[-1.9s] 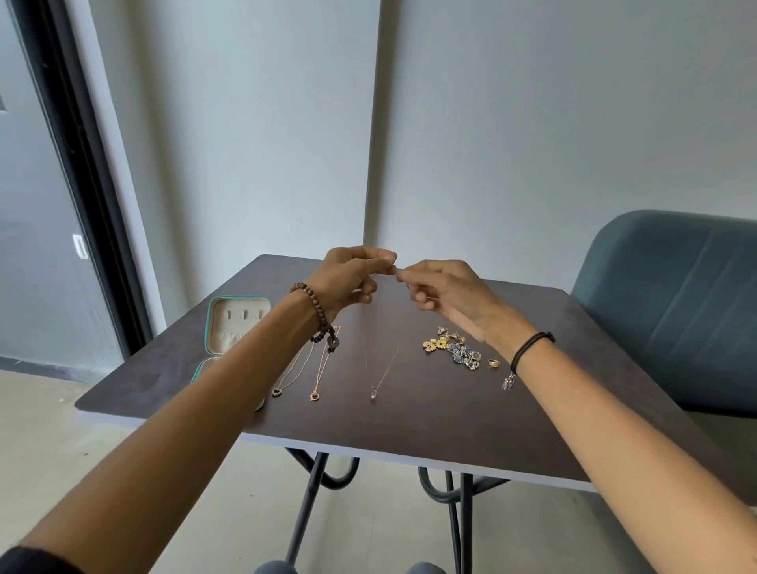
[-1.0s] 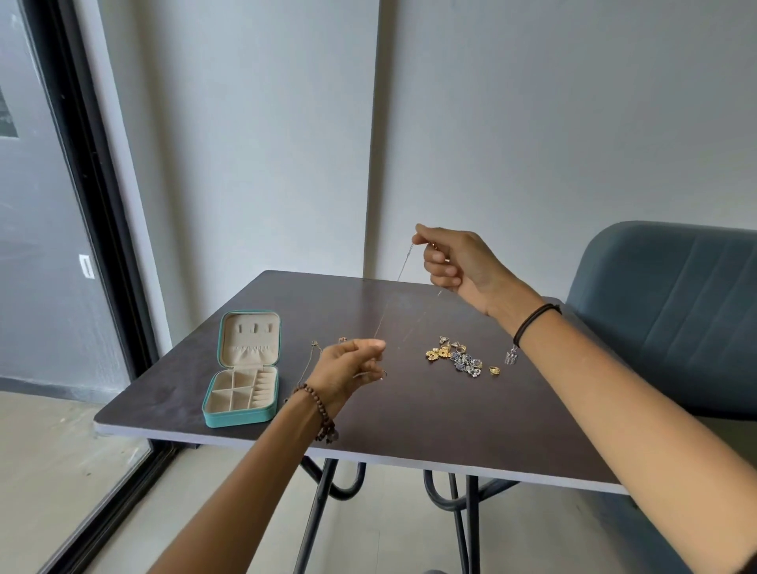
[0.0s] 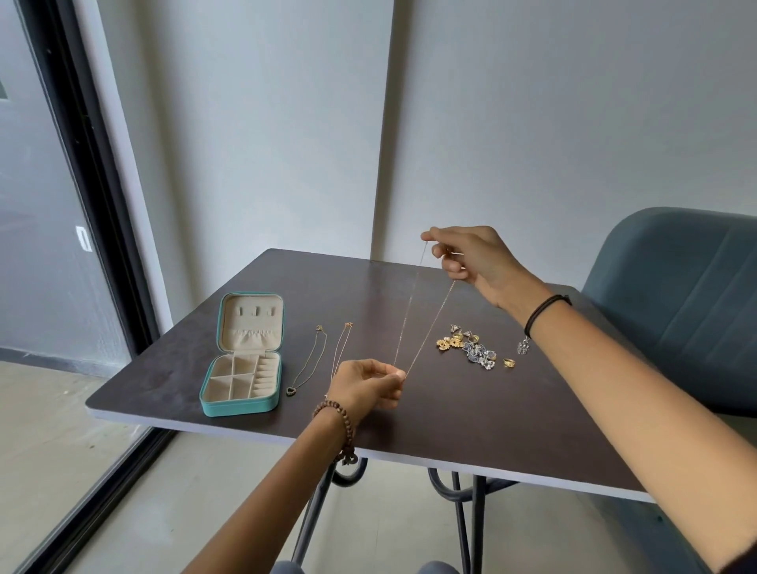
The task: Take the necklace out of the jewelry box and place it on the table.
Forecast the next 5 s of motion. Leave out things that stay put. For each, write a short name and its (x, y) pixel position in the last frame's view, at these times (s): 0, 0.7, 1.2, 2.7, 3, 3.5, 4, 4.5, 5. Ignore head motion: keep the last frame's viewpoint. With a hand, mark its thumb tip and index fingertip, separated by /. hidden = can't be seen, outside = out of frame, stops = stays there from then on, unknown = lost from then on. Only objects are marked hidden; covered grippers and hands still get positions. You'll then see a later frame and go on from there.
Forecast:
thin necklace with small pendant: (421, 310) (403, 346) (407, 354) (406, 366) stops
rose gold necklace with ring pendant: (341, 352) (341, 352) (341, 352) (341, 352) (341, 352) (334, 371) (354, 355) (362, 348) (371, 349)
left hand: (404, 376)/(400, 379) (403, 390)/(387, 400) (408, 387)/(403, 388) (336, 313)/(333, 311) (342, 316)/(336, 311) (352, 322)/(350, 318) (363, 312)/(360, 319) (364, 279)/(367, 275) (351, 267)/(355, 264)
right hand: (432, 233)/(423, 243) (399, 301)/(399, 311) (396, 318)/(398, 321) (352, 318)/(353, 323) (350, 324)/(356, 324) (367, 329)/(369, 328) (368, 331)/(371, 326) (389, 296)/(376, 303) (376, 290)/(376, 290)

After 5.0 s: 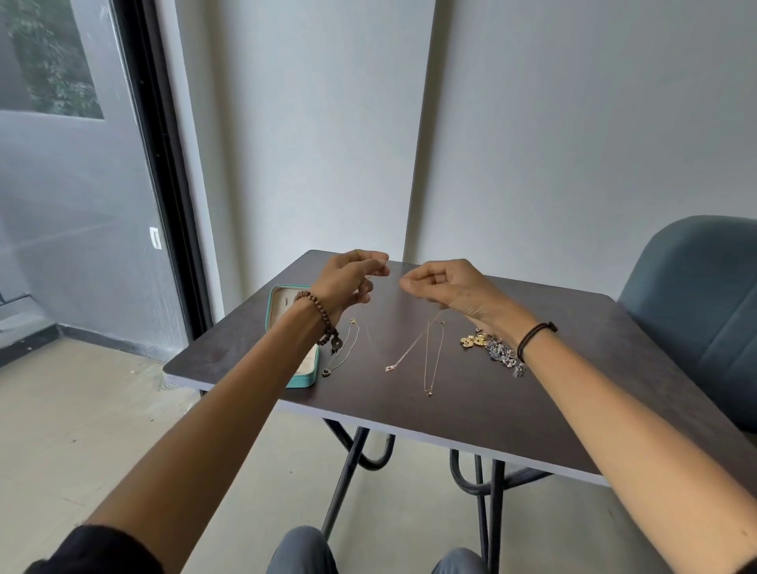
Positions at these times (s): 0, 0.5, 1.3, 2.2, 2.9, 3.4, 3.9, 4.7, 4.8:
rose gold necklace with ring pendant: (395, 329) (394, 312) (402, 296) (406, 317) (403, 331) (399, 345) stops
left hand: (383, 264)/(386, 262) (385, 292)/(384, 297) (376, 325)/(386, 325) (403, 369)/(403, 364) (394, 361)/(384, 350) (395, 373)/(391, 378) stops
right hand: (404, 284)/(404, 285) (408, 238)/(405, 249) (408, 217)/(415, 233) (408, 247)/(413, 255) (408, 291)/(409, 288) (407, 312)/(404, 309) (400, 319)/(400, 316) stops

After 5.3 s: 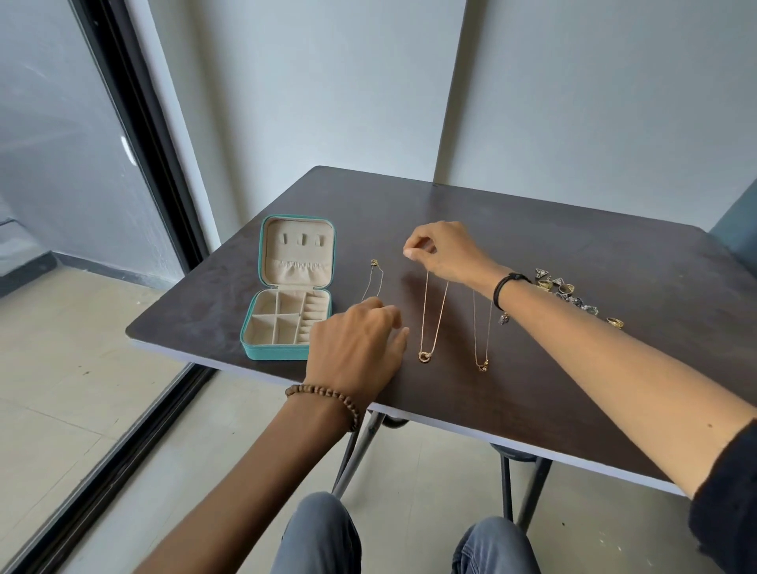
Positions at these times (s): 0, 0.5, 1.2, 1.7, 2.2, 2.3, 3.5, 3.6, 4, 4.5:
left hand: (410, 319)/(395, 325) (401, 315)/(379, 325) (372, 261)/(375, 246) (412, 230)/(400, 233) (377, 183)/(377, 205) (382, 154)/(386, 180) (382, 206)/(379, 210) (393, 244)/(391, 240) (389, 271)/(392, 269) (374, 269)/(396, 265)
right hand: (409, 252)/(409, 256) (380, 261)/(386, 256) (392, 226)/(391, 228) (416, 180)/(399, 182) (453, 153)/(433, 151) (447, 156)/(425, 158) (448, 111)/(452, 146) (461, 74)/(475, 113) (476, 68)/(457, 90) (470, 84)/(451, 104)

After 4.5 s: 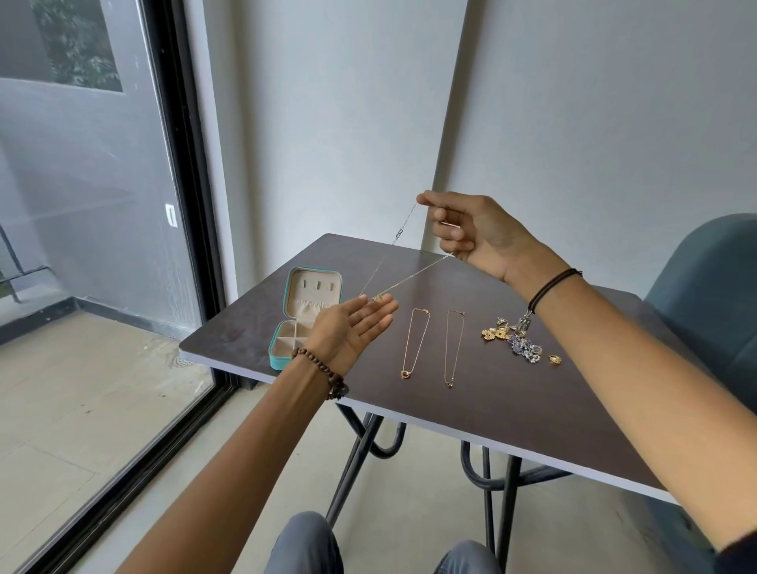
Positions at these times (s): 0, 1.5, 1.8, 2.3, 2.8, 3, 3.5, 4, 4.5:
gold necklace with heart pendant: (402, 260) (392, 303) (391, 315) (383, 325) (388, 322) (396, 314) (415, 295) (429, 281) (452, 307)
left hand: (370, 302)/(385, 301) (373, 337)/(367, 326) (378, 338)/(377, 338) (383, 344)/(375, 348) (387, 296)/(376, 277) (401, 291)/(395, 301) (388, 237)/(398, 249) (394, 230)/(396, 227) (447, 243)/(456, 263)
right hand: (427, 197)/(419, 205) (396, 261)/(400, 263) (388, 277)/(391, 281) (374, 292)/(378, 296) (382, 275)/(382, 280) (396, 261)/(395, 266) (439, 250)/(459, 273) (461, 289)/(457, 297) (450, 271)/(449, 280)

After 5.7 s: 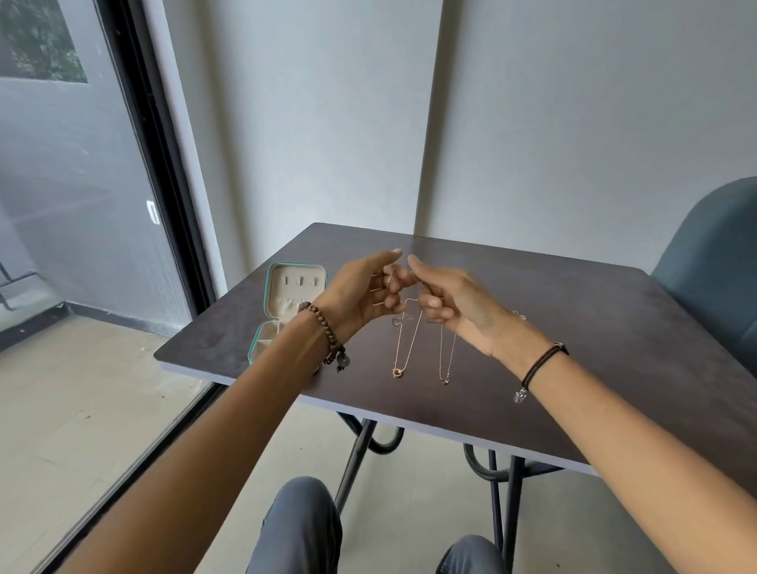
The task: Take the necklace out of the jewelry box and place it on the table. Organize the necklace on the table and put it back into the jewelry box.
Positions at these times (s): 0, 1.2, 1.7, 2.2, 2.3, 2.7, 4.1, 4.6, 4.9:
gold necklace with heart pendant: (405, 299) (295, 285) (285, 287) (275, 304) (275, 306) (280, 305) stops
left hand: (405, 254)/(406, 278) (253, 277)/(258, 280) (262, 285)/(272, 292) (262, 289)/(273, 296) (262, 289)/(273, 296) (263, 290)/(275, 299) (262, 292)/(273, 293) (260, 291)/(270, 292) (251, 297)/(246, 289)
right hand: (409, 262)/(402, 284) (307, 238)/(311, 252) (276, 246)/(282, 260) (259, 260)/(267, 275) (261, 262)/(268, 277) (270, 269)/(282, 277) (279, 265)/(289, 268) (289, 280)/(293, 280) (296, 308)/(306, 309)

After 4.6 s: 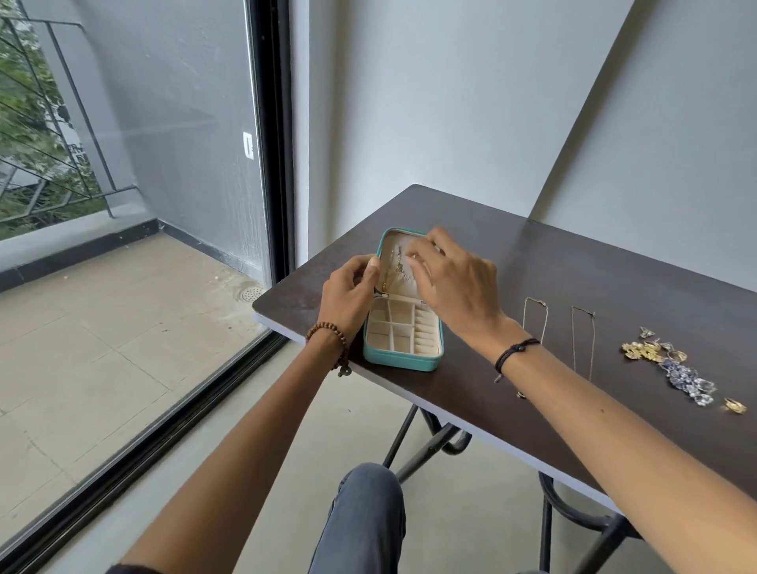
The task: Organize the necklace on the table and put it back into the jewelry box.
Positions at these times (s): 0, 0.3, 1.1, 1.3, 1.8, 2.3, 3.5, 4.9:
rose gold necklace with ring pendant: (532, 331) (532, 331) (532, 331) (532, 331) (532, 331) (541, 355) (672, 354) (627, 348)
left hand: (374, 258)/(381, 261) (364, 265)/(359, 254) (521, 283)/(526, 287) (526, 293)/(528, 295) (530, 297)/(522, 284) (536, 302)/(526, 294) (604, 226)/(615, 225) (577, 245)/(595, 312)
right hand: (413, 254)/(416, 255) (419, 290)/(428, 293) (538, 295)/(542, 299) (567, 303)/(560, 306) (550, 306)/(549, 308) (549, 303)/(561, 299) (652, 319)/(648, 310) (592, 276)/(591, 269)

